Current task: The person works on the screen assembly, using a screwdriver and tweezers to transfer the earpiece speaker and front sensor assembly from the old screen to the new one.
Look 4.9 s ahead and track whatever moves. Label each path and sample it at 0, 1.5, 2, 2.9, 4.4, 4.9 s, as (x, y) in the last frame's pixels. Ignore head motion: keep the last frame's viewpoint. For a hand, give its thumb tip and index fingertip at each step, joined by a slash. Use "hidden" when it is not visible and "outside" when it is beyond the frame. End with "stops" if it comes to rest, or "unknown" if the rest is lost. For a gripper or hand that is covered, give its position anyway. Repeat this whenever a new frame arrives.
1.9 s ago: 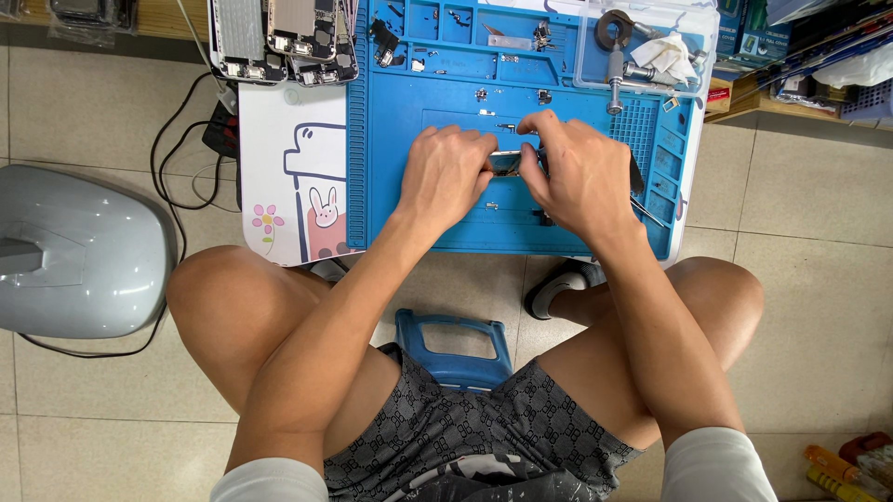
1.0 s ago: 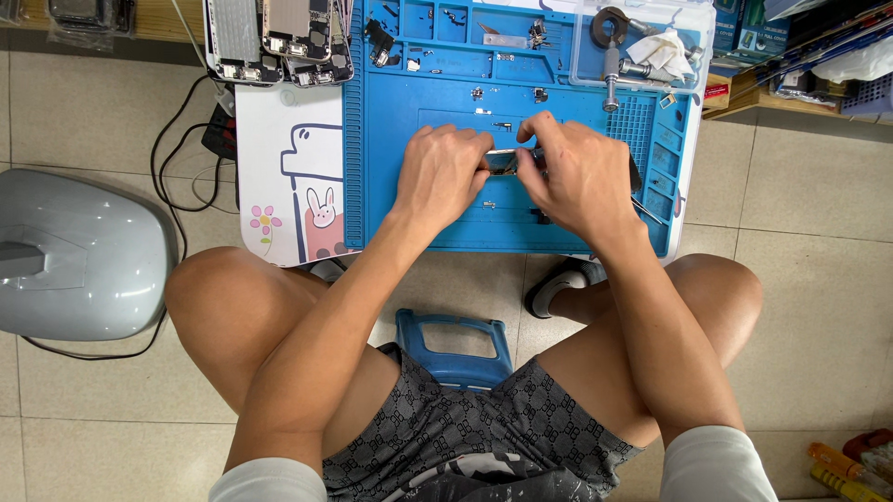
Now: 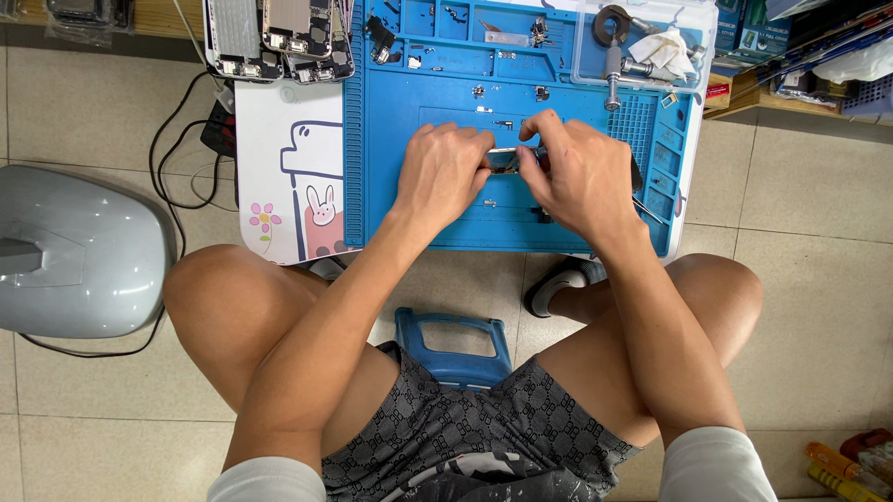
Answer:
blue precision screwdriver: (539, 152) (539, 150) (539, 151) (537, 153) (546, 156) (559, 191)
right hand: (527, 146)/(529, 138) (529, 149)/(531, 145) (531, 148)/(532, 146) (530, 146)/(526, 135) (527, 152)/(536, 148) (557, 193)/(553, 187)

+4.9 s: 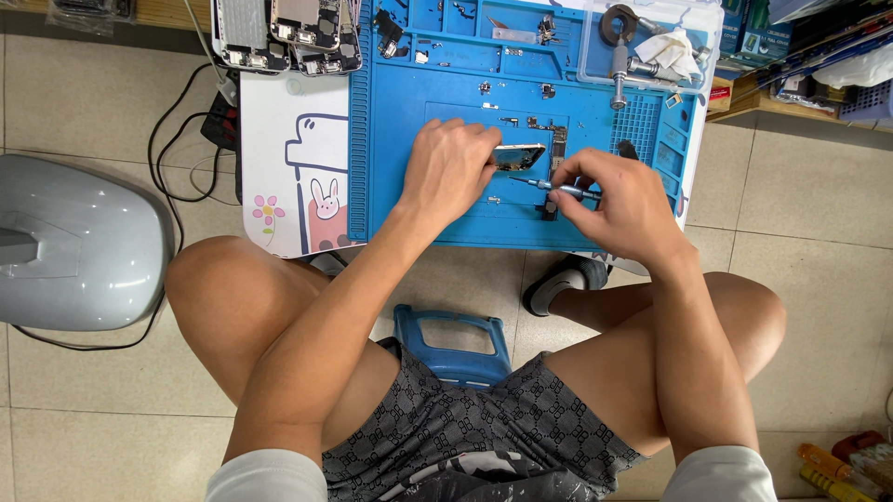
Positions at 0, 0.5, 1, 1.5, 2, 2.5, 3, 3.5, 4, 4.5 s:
blue precision screwdriver: (564, 188) (545, 196) hidden hidden hidden (559, 177) (667, 82) (657, 60) (641, 65) (625, 70)
silver precision screwdriver: (619, 74) (619, 74) (619, 74) (619, 74) (619, 74) (619, 74) (619, 74) (619, 74) (595, 61) (594, 63)
right hand: (561, 190)/(558, 184) (539, 192)/(532, 181) (528, 194)/(516, 185) (530, 194)/(508, 186) (527, 197)/(509, 188) (556, 179)/(544, 164) (657, 77)/(665, 63) (646, 47)/(650, 42) (645, 56)/(658, 43) (637, 76)/(642, 59)

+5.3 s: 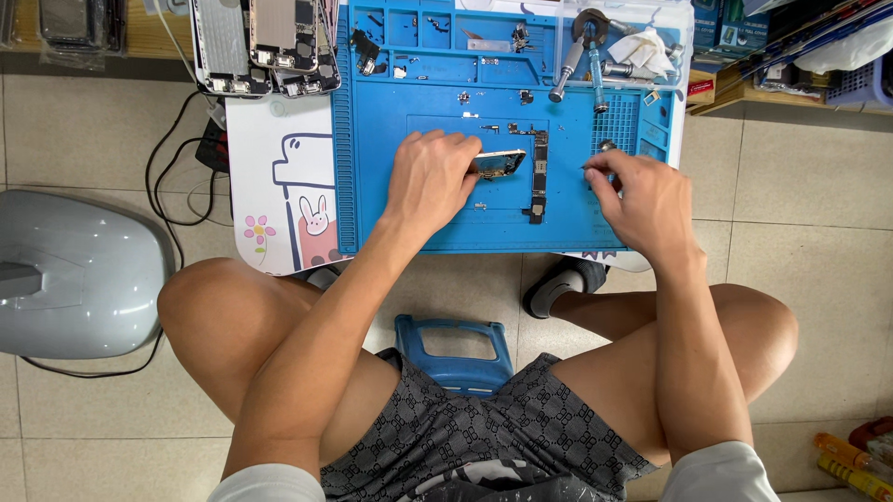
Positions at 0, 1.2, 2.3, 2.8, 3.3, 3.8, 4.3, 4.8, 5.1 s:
metal tweezers: hidden (643, 160) (701, 163) (694, 153) (670, 156) (665, 139) (621, 210) (547, 190) (543, 184)
flat black pry tool: (608, 149) (611, 152) (667, 160) (655, 152) (651, 148) (648, 149) (662, 161) stops
left hand: (468, 173)/(473, 162) (497, 194)/(473, 155) (511, 180)/(466, 148) (509, 176)/(483, 146) (503, 183)/(489, 152) (501, 185)/(487, 152) (486, 178)/(488, 151) (482, 171)/(485, 150) (482, 170)/(486, 151)
right hand: (593, 171)/(591, 167) (621, 162)/(631, 160) (683, 165)/(686, 165) (674, 154)/(674, 149) (663, 163)/(659, 142) (661, 156)/(659, 117) (578, 189)/(583, 170) (530, 186)/(521, 186) (527, 178)/(525, 183)

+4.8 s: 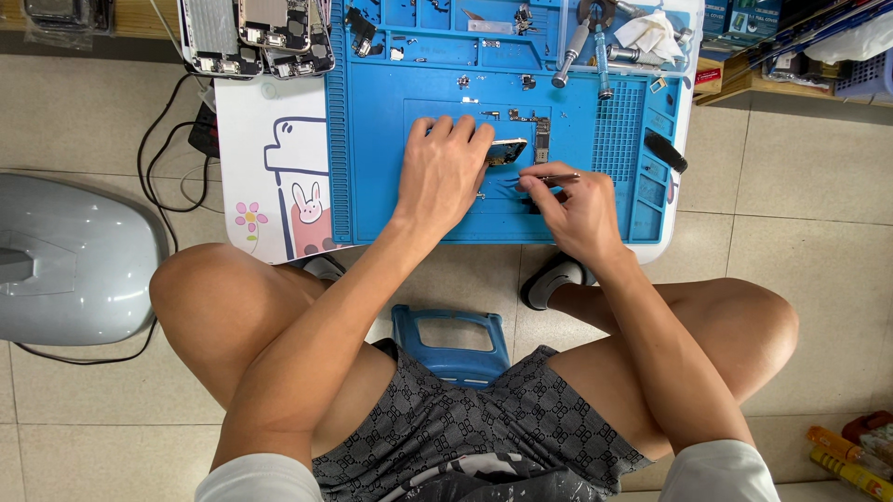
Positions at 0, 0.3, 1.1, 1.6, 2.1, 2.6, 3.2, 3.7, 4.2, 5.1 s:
metal tweezers: (548, 179) (548, 172) (544, 178) (666, 148) (657, 155) (657, 148) (579, 197) (536, 201) (529, 199) (667, 169)
right hand: (530, 175)/(522, 175) (527, 168)/(526, 172) (526, 172)/(521, 180) (653, 129)/(635, 135) (646, 139)/(631, 141) (648, 135)/(635, 137) (551, 182)/(543, 185) (517, 188)/(514, 190) (514, 186)/(509, 190) (654, 150)/(641, 153)

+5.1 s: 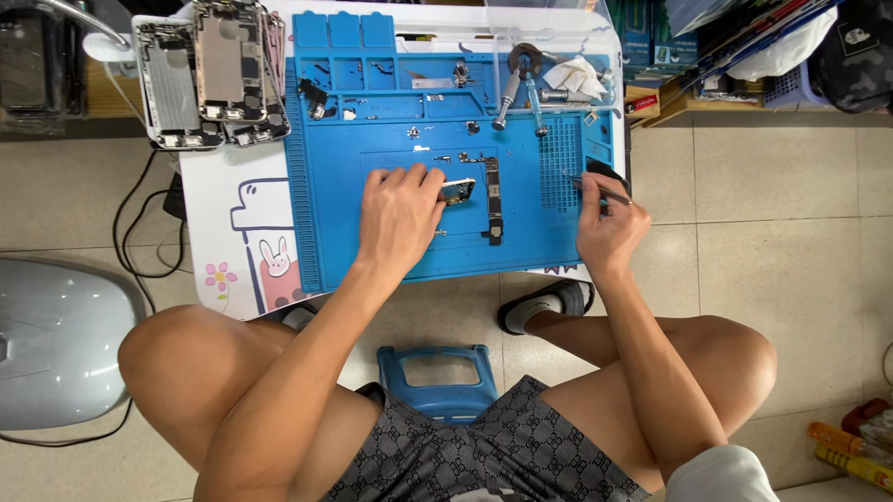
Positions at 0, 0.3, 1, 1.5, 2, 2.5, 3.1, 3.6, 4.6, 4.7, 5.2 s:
opened phone housing: (453, 191) (454, 192) (450, 193) (451, 195) (450, 196) (450, 196) (445, 198) (448, 195) (421, 209) stops
metal tweezers: (604, 192) (594, 191) (600, 192) (483, 226) (479, 222) (483, 222) (483, 226) (498, 229) (487, 206) (482, 188) (480, 198)
left hand: (441, 202)/(435, 187) (440, 204)/(437, 187) (432, 209)/(437, 186) (432, 198)/(438, 187) (431, 200)/(439, 187) (431, 210)/(445, 178) (436, 219)/(449, 178) (448, 219)/(450, 216) (381, 157)/(385, 156) (347, 150)/(349, 149) (404, 191)/(411, 180)
right hand: (589, 177)/(580, 181) (580, 179)/(572, 181) (584, 177)/(578, 177) (469, 219)/(464, 218) (461, 214)/(459, 216) (468, 212)/(465, 216) (466, 215)/(462, 219) (481, 218)/(474, 228) (480, 200)/(467, 201) (476, 197)/(467, 209) (476, 206)/(467, 221)

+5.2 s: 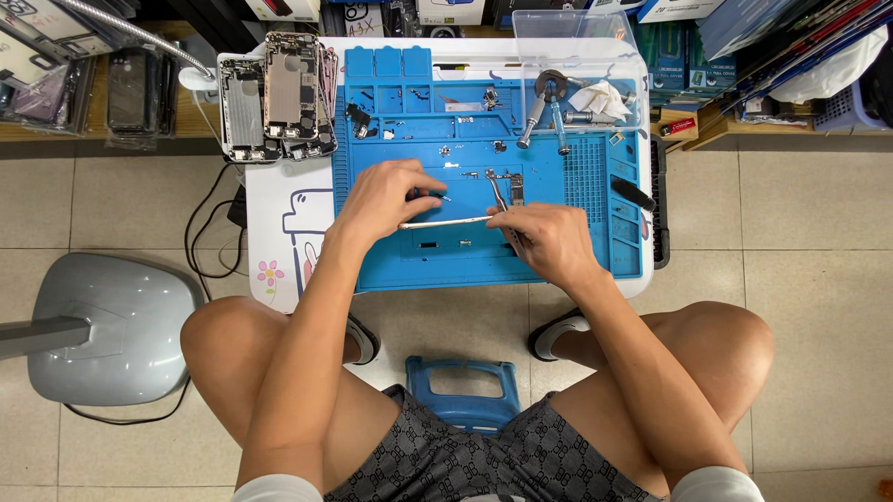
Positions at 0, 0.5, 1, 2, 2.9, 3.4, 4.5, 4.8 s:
opened phone housing: (449, 223) (448, 223) (448, 225) (459, 220) (472, 206) stops
metal tweezers: (502, 208) (502, 204) (503, 205) (503, 203) (513, 221) (498, 226) (504, 226) (505, 225)
tiny metal phone part: (442, 197) hidden hidden (364, 148) stops
left hand: (434, 201)/(441, 191) (412, 160)/(411, 161) (361, 151)/(362, 150) (476, 224)/(462, 210) (456, 215)/(463, 198) stops
right hand: (499, 216)/(490, 229) (499, 214)/(488, 226) (500, 215)/(489, 228) (499, 210)/(487, 222) (525, 231)/(514, 208) (499, 226)/(498, 225) stops

